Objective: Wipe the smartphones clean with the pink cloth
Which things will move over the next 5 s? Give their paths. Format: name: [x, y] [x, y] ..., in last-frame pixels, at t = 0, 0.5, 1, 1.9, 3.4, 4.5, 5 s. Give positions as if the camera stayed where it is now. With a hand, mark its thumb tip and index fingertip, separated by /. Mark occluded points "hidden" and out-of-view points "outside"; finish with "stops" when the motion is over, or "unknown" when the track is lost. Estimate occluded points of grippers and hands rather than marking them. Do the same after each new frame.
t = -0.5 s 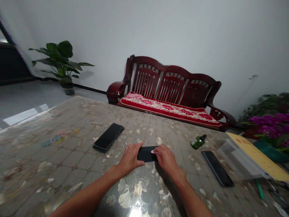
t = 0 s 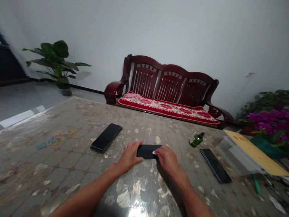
small pink cloth: [155, 153] [152, 151] [151, 150] [151, 149] [145, 144] [144, 151] [147, 153]
right hand: [158, 153]/[154, 154] [156, 150]/[151, 151] [155, 150]/[150, 151] [155, 149]/[150, 150] [149, 145]/[145, 145] [148, 152]/[143, 153] [151, 154]/[146, 155]

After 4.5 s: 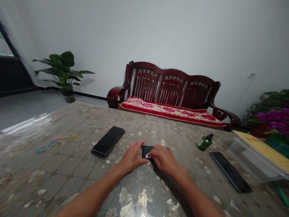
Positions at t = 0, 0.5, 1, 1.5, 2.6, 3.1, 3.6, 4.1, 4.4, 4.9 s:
purple-backed smartphone: [153, 152] [154, 153] [154, 153] [155, 153] [157, 154] [160, 152] [161, 148] [160, 143] [159, 148] [159, 152]
small pink cloth: [149, 156] [152, 157] [158, 158] [162, 157] [172, 147] [172, 148] [174, 142] [174, 140] [176, 141] [175, 143]
left hand: [145, 161]/[145, 142] [145, 160]/[146, 143] [145, 161]/[145, 143] [144, 159]/[145, 144] [147, 160]/[149, 150] [150, 159]/[150, 152] [148, 148]/[146, 148] [146, 143]/[149, 141] [149, 140]/[150, 140] [150, 146]/[149, 139]
right hand: [153, 156]/[148, 158] [157, 158]/[151, 160] [164, 159]/[157, 160] [167, 159]/[161, 159] [170, 146]/[168, 147] [169, 145]/[168, 146] [174, 142]/[172, 140] [173, 140]/[174, 138] [175, 140]/[177, 139] [173, 142]/[175, 141]

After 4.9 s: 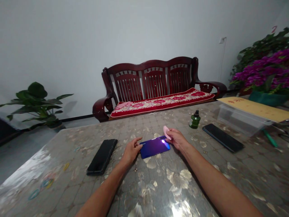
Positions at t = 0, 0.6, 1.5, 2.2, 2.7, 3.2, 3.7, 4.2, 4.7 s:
small pink cloth: [167, 132] [167, 134] [164, 137] [168, 139] [163, 142] [164, 142] [166, 141] [166, 140] [160, 146]
left hand: [144, 145]/[143, 139] [143, 150]/[143, 141] [147, 154]/[145, 143] [150, 161]/[147, 144] [151, 160]/[147, 145] [151, 160]/[148, 145] [148, 161]/[146, 143] [146, 162]/[145, 143] [145, 162]/[144, 143]
right hand: [165, 132]/[166, 130] [166, 134]/[166, 132] [162, 137]/[161, 138] [166, 138]/[166, 140] [167, 143]/[164, 144] [166, 142]/[164, 145] [168, 141]/[167, 144] [168, 141]/[165, 142] [162, 146]/[159, 148]

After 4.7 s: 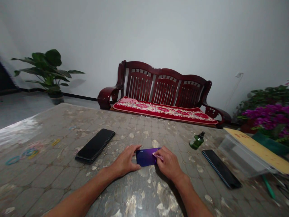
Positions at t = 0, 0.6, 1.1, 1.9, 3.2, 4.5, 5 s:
small pink cloth: [157, 155] [155, 155] [152, 154] [162, 145] [143, 150] [142, 154] [145, 158]
right hand: [159, 156]/[156, 157] [156, 156]/[153, 157] [155, 154]/[151, 155] [166, 145]/[162, 147] [147, 149]/[144, 152] [147, 156]/[141, 157] [151, 160]/[144, 161]

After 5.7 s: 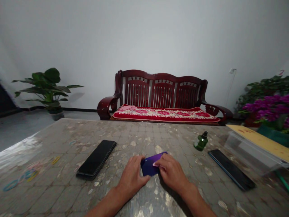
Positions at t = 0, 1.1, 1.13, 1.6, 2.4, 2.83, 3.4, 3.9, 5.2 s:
purple-backed smartphone: [154, 163] [160, 171] [160, 171] [158, 168] [157, 166] [156, 164] [154, 162] [155, 161] [147, 163]
small pink cloth: [156, 164] [166, 157] [168, 157] [166, 151] [166, 161] [163, 171] [163, 159] [170, 154] [156, 154]
left hand: [145, 175]/[146, 160] [155, 187]/[160, 176] [155, 188]/[160, 176] [154, 188]/[158, 173] [154, 185]/[158, 169] [152, 181]/[156, 166] [153, 178]/[154, 166] [157, 176]/[155, 160] [143, 173]/[143, 156]
right hand: [162, 166]/[155, 165] [168, 158]/[165, 159] [169, 157]/[166, 158] [163, 149]/[161, 149] [166, 161]/[164, 162] [161, 168]/[162, 169] [162, 157]/[161, 160] [170, 151]/[168, 150] [159, 154]/[156, 156]

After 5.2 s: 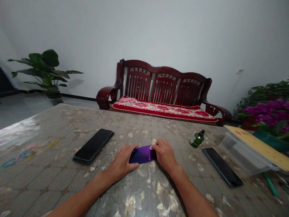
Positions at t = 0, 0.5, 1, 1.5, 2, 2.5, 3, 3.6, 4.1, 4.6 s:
purple-backed smartphone: [143, 154] [143, 155] [146, 155] [145, 154] [144, 154] [144, 153] [144, 152] [142, 151] [146, 156] [149, 156]
small pink cloth: [152, 147] [151, 145] [159, 146] [162, 152] [155, 151] [147, 151] [145, 154] [147, 149] [148, 153] [149, 156]
left hand: [137, 163]/[139, 147] [137, 163]/[140, 147] [137, 162]/[139, 148] [137, 163]/[139, 148] [138, 162]/[139, 148] [138, 160]/[139, 148] [139, 160]/[138, 148] [140, 160]/[138, 147] [136, 166]/[143, 159] [139, 166]/[144, 162]
right hand: [155, 147]/[151, 149] [154, 145]/[151, 147] [162, 147]/[159, 148] [164, 153]/[161, 154] [157, 153]/[153, 152] [150, 153]/[145, 153] [150, 156]/[144, 154] [151, 151]/[145, 150] [151, 154]/[145, 153] [153, 157]/[146, 156]

